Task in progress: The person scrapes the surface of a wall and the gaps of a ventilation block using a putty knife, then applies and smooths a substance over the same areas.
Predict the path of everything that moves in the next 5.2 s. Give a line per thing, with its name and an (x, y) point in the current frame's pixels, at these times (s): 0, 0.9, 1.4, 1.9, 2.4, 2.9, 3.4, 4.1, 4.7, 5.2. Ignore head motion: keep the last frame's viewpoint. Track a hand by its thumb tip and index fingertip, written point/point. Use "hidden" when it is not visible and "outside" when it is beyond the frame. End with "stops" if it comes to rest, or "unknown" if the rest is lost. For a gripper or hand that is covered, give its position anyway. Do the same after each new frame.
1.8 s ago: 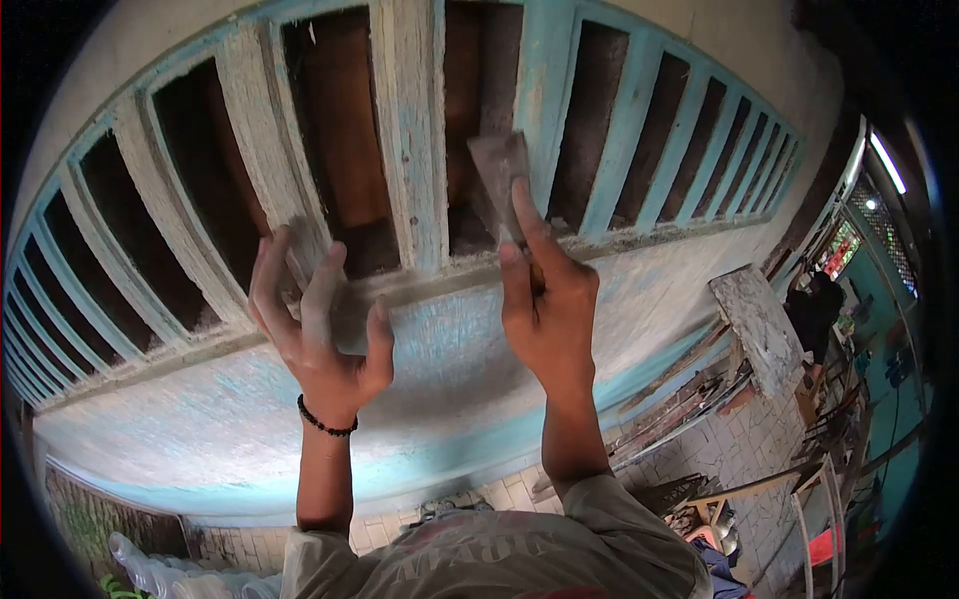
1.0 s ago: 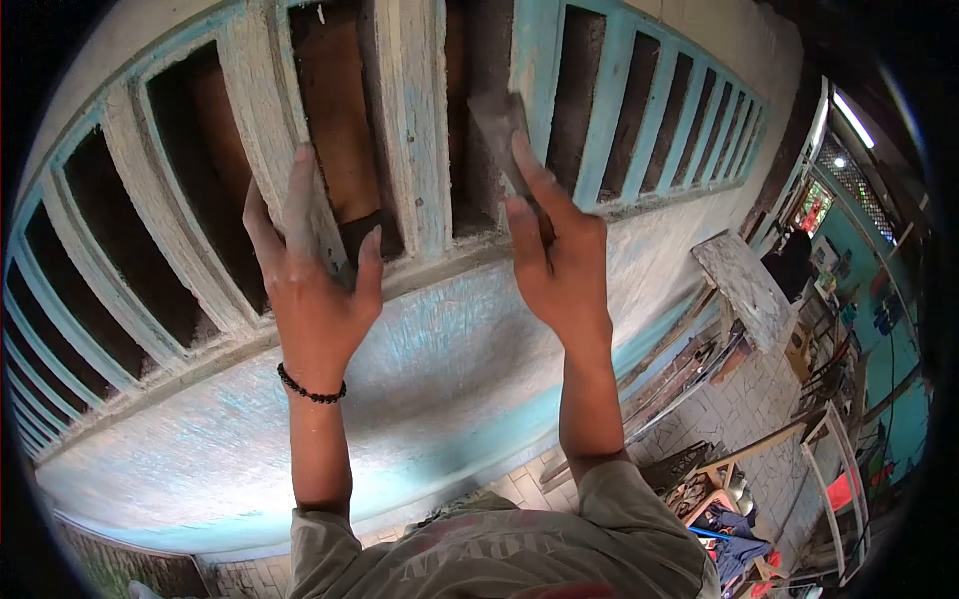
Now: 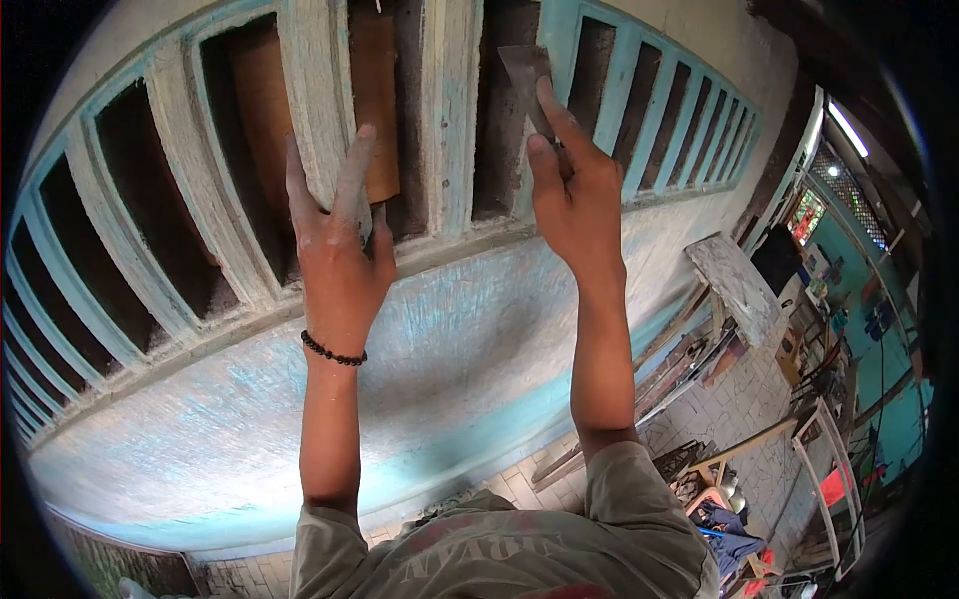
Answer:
metal putty knife: (536, 97) (542, 98) (545, 85) (550, 53) (561, 69) (556, 68) (553, 61) (581, 40) stops
right hand: (541, 152)/(542, 99) (548, 135)/(550, 79) (553, 128)/(551, 71) (559, 95)/(559, 53) (574, 97)/(570, 45) (574, 99)/(569, 50) (563, 91)/(558, 38) (606, 63)/(576, 23) (616, 66)/(590, 35) (609, 68)/(590, 39)

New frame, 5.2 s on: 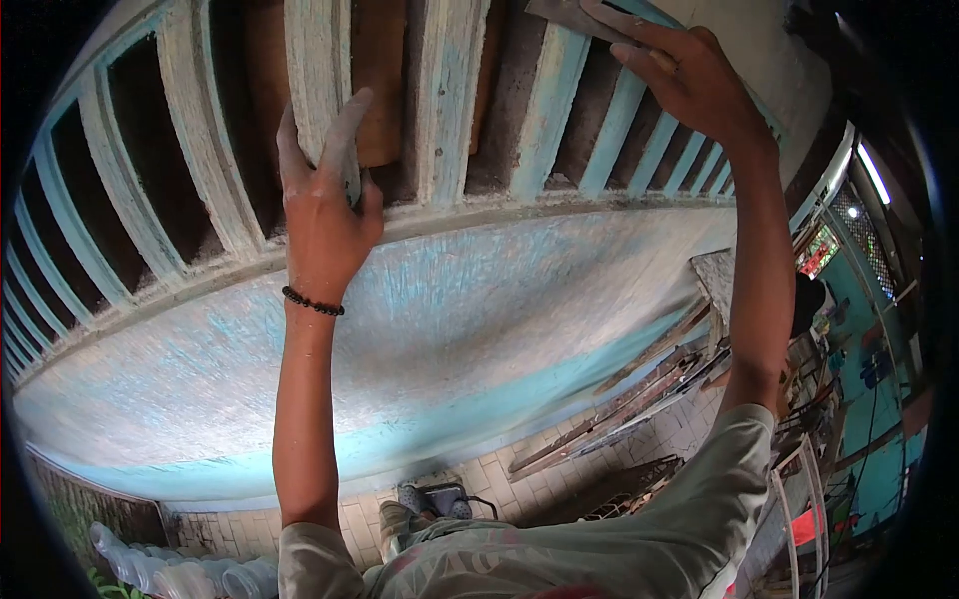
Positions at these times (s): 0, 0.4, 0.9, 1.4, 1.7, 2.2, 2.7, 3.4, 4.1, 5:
metal putty knife: (593, 24) (587, 26) (582, 22) (581, 26) (571, 24) (593, 16) (593, 13) (519, 42) (449, 180) (475, 22)
right hand: (623, 54)/(608, 24) (616, 55)/(599, 18) (607, 50)/(583, 10) (609, 53)/(585, 18) (600, 56)/(583, 24) (622, 40)/(610, 6) (619, 41)/(596, 13) (510, 85)/(509, 33) (455, 224)/(447, 164) (476, 50)/(484, 9)

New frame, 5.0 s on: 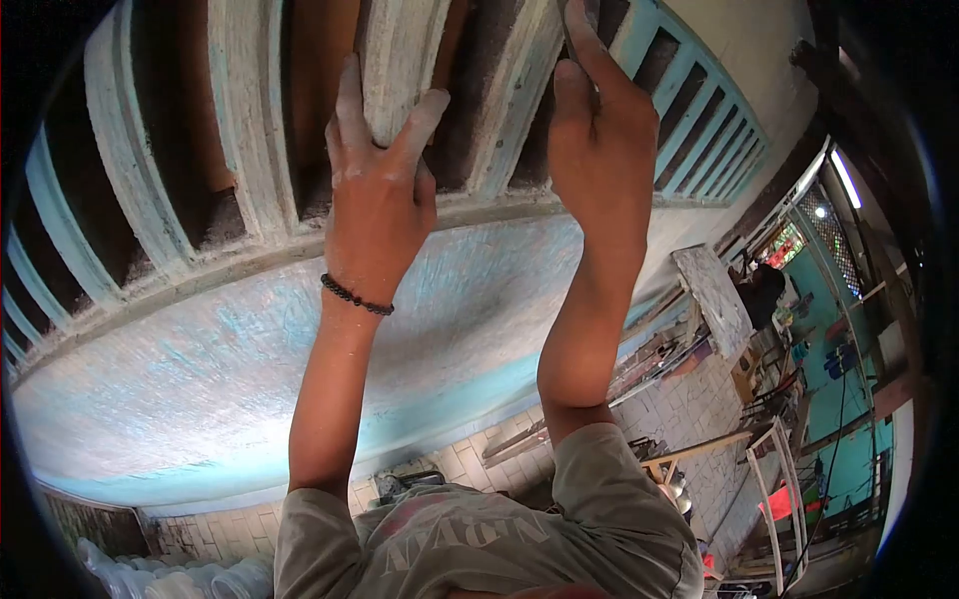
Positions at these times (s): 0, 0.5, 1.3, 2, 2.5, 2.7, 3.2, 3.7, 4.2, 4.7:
metal putty knife: (577, 30) (586, 7) (599, 8) (610, 8) (609, 18) (603, 27) (606, 17) stops
right hand: (580, 58)/(580, 18) (589, 60)/(582, 12) (594, 54)/(594, 9) (607, 46)/outside (600, 58)/(602, 12) (601, 67)/(604, 18) (594, 67)/(595, 22) (595, 68)/(596, 21) (585, 63)/(595, 11) (583, 63)/(590, 18)

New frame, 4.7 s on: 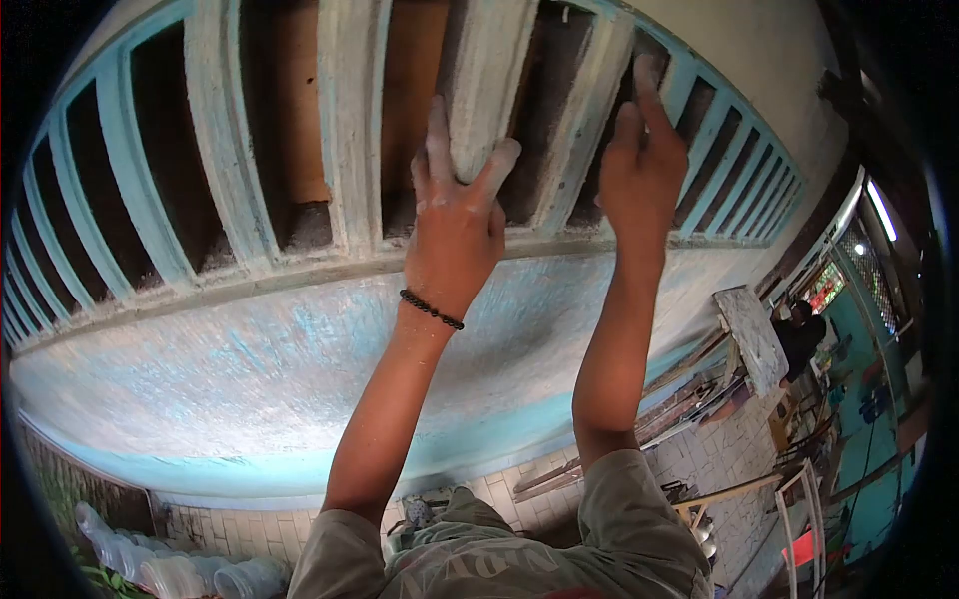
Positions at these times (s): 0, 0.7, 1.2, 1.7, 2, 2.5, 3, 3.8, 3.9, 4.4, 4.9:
metal putty knife: (646, 75) (648, 72) (651, 68) (662, 71) (661, 72) (634, 68) (626, 66) (633, 67) (626, 72) (621, 91) (616, 90)
right hand: (633, 116)/(637, 74) (633, 107)/(639, 64) (646, 107)/(646, 60) (649, 108)/(652, 63) (643, 111)/(645, 68) (633, 99)/(627, 65) (621, 104)/(628, 53) (613, 120)/(615, 76) (606, 124)/(609, 79) (603, 113)/(627, 101) (598, 110)/(618, 98)

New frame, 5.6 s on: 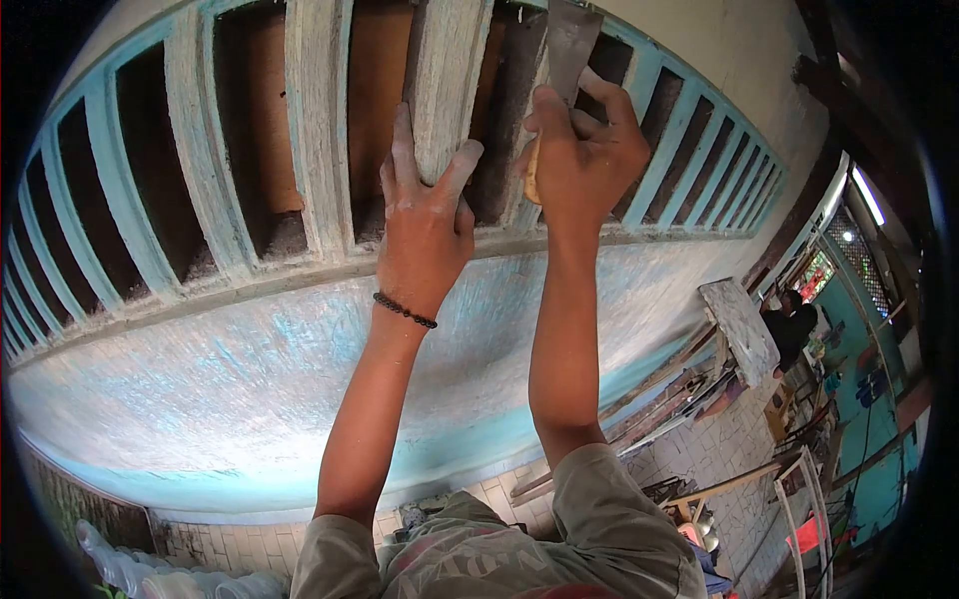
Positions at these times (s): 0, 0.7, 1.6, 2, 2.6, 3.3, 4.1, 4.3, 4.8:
metal putty knife: (563, 78) (611, 80) (610, 46) (610, 42) (577, 24) (566, 24) (581, 31) (579, 19) (580, 15)
right hand: (547, 97)/(567, 78) (619, 101)/(625, 66) (631, 69)/(613, 34) (639, 62)/(616, 25) (614, 45)/(590, 14) (599, 48)/(572, 10) (632, 60)/(601, 22) (641, 43)/(616, 12) (644, 36)/(632, 9)

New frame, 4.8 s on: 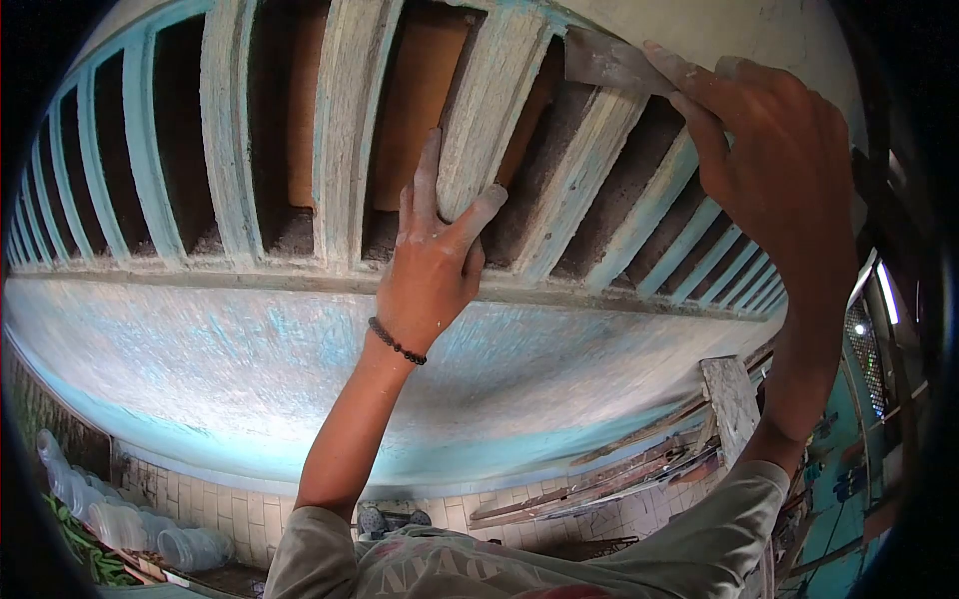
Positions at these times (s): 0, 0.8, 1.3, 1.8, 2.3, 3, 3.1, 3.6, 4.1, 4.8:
metal putty knife: (640, 72) (642, 49) (629, 52) (620, 39) (609, 39) (584, 74) (661, 62) (614, 375) (566, 414) (583, 420)
left hand: (466, 242)/(501, 192) (464, 241)/(502, 194) (469, 240)/(503, 194) (464, 240)/(501, 194) (464, 244)/(498, 196) (465, 244)/(498, 196) (465, 244)/(498, 196) (463, 243)/(501, 196) (675, 76)/outside (735, 121)/(639, 36)
right hand: (703, 110)/(697, 77) (718, 87)/(708, 71) (696, 106)/(698, 116) (722, 55)/(717, 68) (705, 80)/(669, 38) (670, 111)/(644, 74) (714, 122)/(702, 78) (615, 373)/(625, 365) (550, 423)/(570, 421) (569, 428)/(586, 423)

